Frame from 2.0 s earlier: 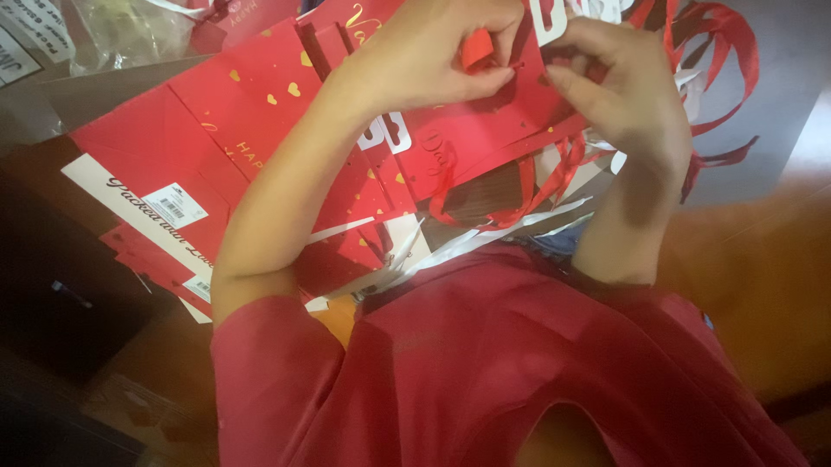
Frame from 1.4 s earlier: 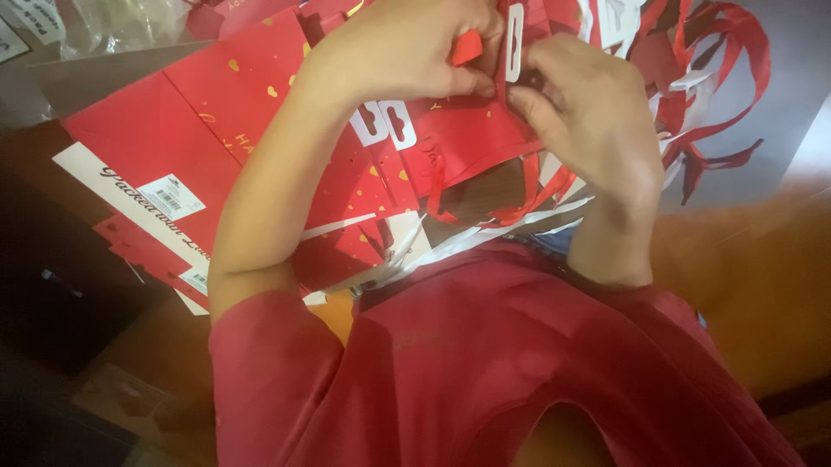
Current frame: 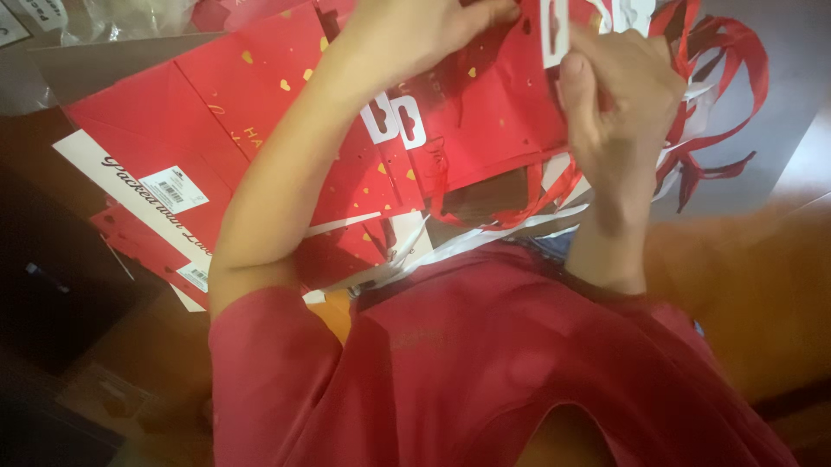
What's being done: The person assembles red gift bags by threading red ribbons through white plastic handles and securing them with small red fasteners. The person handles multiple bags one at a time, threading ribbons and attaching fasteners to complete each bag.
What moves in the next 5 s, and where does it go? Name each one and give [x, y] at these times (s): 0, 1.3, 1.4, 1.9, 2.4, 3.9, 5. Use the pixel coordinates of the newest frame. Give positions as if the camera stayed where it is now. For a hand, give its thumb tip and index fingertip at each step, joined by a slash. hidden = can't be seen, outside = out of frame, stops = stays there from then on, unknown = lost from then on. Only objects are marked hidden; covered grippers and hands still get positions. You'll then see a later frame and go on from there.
red gift bag with gold hearts: [480, 104] [472, 102] [471, 102] [472, 102] [485, 108] [552, 46] [555, 63]
red ribbon handle: hidden [501, 82] [501, 82] [501, 82] [494, 29] hidden hidden
left hand: [515, 4]/outside [506, 48]/[496, 35] [509, 47]/[497, 35] [508, 46]/[494, 31] [521, 60]/[501, 40] [556, 90]/[538, 75] unknown
right hand: [577, 57]/[565, 37] [559, 20]/[571, 9] [559, 17]/[570, 12] [557, 16]/[551, 22] [620, 22]/[571, 11] [577, 119]/[564, 114] [552, 99]/[678, 10]

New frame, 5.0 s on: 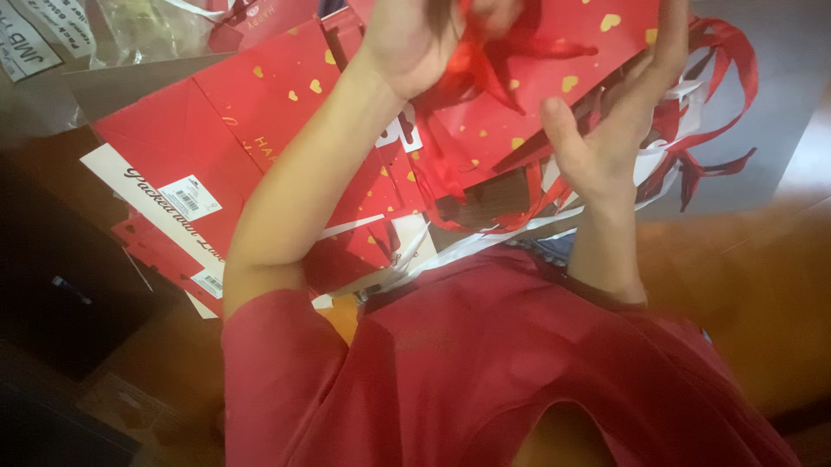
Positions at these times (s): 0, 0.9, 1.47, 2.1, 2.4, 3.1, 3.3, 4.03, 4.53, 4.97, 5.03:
red gift bag with gold hearts: [545, 71] [519, 74] [518, 78] [518, 82] [512, 88] [525, 77] [530, 70] [516, 67] [530, 58] [603, 40] [605, 33]
red ribbon handle: hidden [496, 36] [492, 33] [524, 67] [528, 69] [505, 86] [507, 96] [501, 74] [507, 99] [551, 226] [561, 238]
right hand: [544, 106]/[659, 18] [566, 80]/[610, 40] [571, 63]/[575, 59] [569, 58]/[582, 55] [570, 51]/[577, 52] [580, 48]/[588, 47] [587, 69]/[583, 49] [514, 105]/[515, 90] [529, 92]/[527, 83] [621, 79]/[618, 97] [623, 74]/[621, 88]

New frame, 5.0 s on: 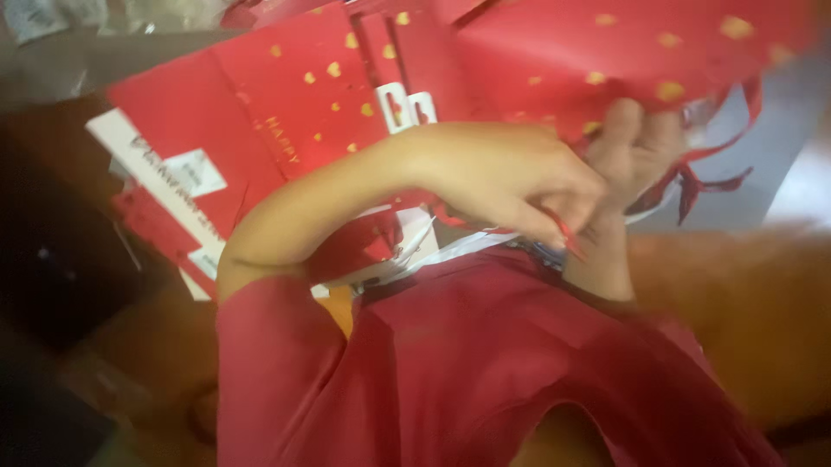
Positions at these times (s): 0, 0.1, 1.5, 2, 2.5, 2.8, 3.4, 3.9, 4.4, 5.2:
red gift bag with gold hearts: [441, 78] [441, 78] [481, 86] [487, 100] [488, 93] [487, 91] [506, 65] [497, 73] [476, 71] [474, 76]
white ribbon handle: hidden hidden [586, 47] [599, 38] [612, 95] [629, 66] [579, 21] [539, 69] [516, 64] [517, 59]
left hand: [552, 245]/[560, 225] [554, 243]/[580, 223] [555, 28]/[592, 9] [579, 22]/[585, 12] [595, 84]/[599, 75] [621, 57]/[627, 60] [569, 11]/[561, 12] [569, 8]/[547, 12] [535, 12]/[498, 23] [541, 13]/[531, 10]
right hand: [632, 91]/[626, 109] [636, 87]/[630, 100] [631, 45]/[615, 41] [574, 75]/[603, 59] [579, 85]/[609, 23] [608, 78]/[629, 14] [594, 46]/outside [623, 31]/outside [562, 32]/[580, 4] [567, 18]/[581, 5]

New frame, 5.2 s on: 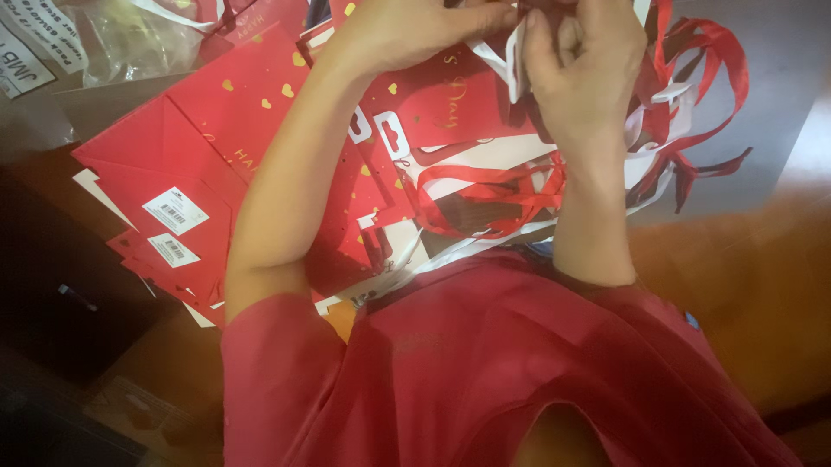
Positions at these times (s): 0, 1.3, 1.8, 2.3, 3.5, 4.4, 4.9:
red gift bag with gold hearts: [448, 80] [456, 78] [457, 77] [462, 77] [496, 71] [466, 64] [444, 66]
white ribbon handle: [491, 58] hidden hidden [521, 67] [505, 10] [534, 56] [509, 51]
right hand: [536, 12]/outside outside/[571, 1] outside outside [559, 65]/[571, 61] [603, 83]/[589, 67] [546, 106]/[558, 77]

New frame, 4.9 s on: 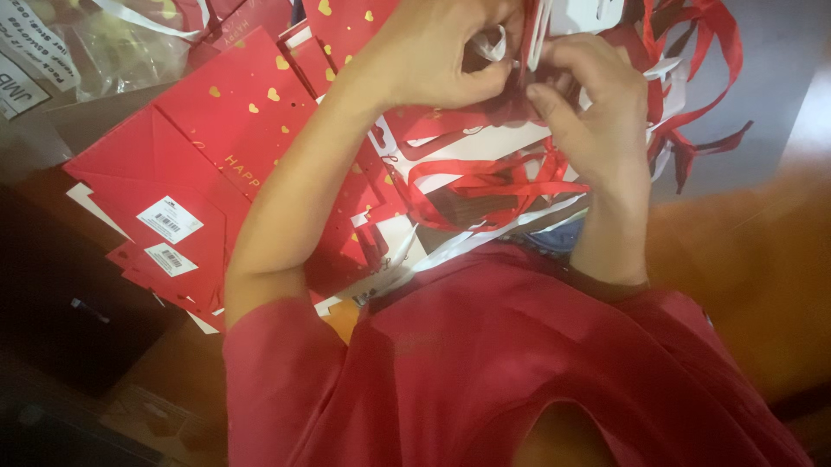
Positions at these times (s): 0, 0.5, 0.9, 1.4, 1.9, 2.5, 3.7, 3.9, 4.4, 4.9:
red gift bag with gold hearts: [428, 65] [429, 67] [433, 68] [438, 67] [450, 63] [530, 24] [427, 81] [427, 81] [430, 88] [417, 84]
red ribbon handle: hidden hidden hidden hidden hidden hidden [523, 46] [522, 46] [504, 88] [548, 56]
left hand: [495, 71]/[504, 50] [501, 76]/[499, 55] [505, 73]/[501, 53] [513, 69]/[509, 44] [521, 67]/[512, 40] [512, 222]/[527, 192] [520, 73]/[502, 56] [525, 68]/[511, 65] [468, 119]/[453, 108] [520, 67]/outside
right hand: [536, 99]/[547, 69] [546, 81]/[554, 82] [544, 74]/[555, 70] [549, 67]/[564, 70] [591, 43]/[574, 42] [656, 49]/[663, 50] [528, 75]/[539, 17] [512, 87]/[542, 29] [504, 99]/[537, 22] [531, 93]/outside

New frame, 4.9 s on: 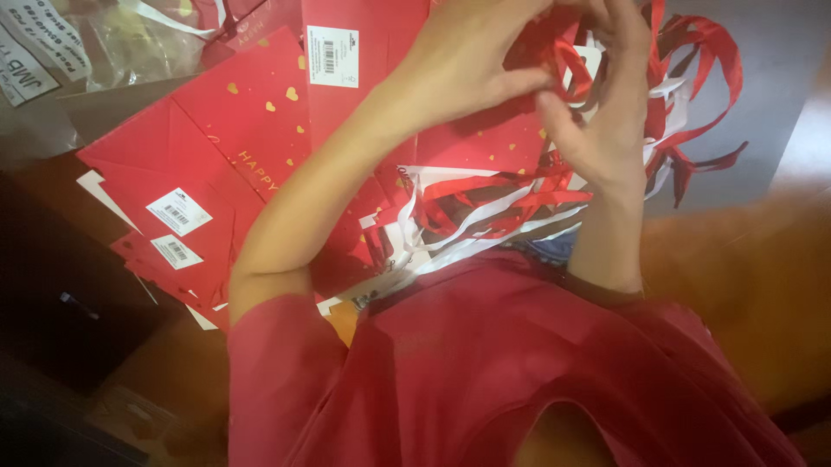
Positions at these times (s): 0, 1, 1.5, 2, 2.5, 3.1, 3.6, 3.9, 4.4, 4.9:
red ribbon handle: [565, 62] [492, 93] [482, 93] [482, 94] [489, 93] [523, 108] [503, 37] [506, 39] [502, 45] [499, 52]
left hand: [536, 72]/[562, 4] [514, 12]/[495, 14] [518, 23]/[512, 11] [525, 5]/[511, 3] [510, 12]/[526, 10] [502, 108]/[503, 84] [506, 39]/[499, 40] [511, 41]/[503, 36] [513, 59]/[504, 55] [508, 56]/[498, 26]
right hand: [544, 99]/[610, 3] [533, 50]/[555, 37] [518, 49]/[552, 35] [541, 49]/[558, 32] [550, 53]/[564, 37] [549, 60]/[562, 48] [530, 84]/[536, 74] [527, 86]/[535, 79] [534, 90]/[539, 88] [547, 86]/[545, 89]

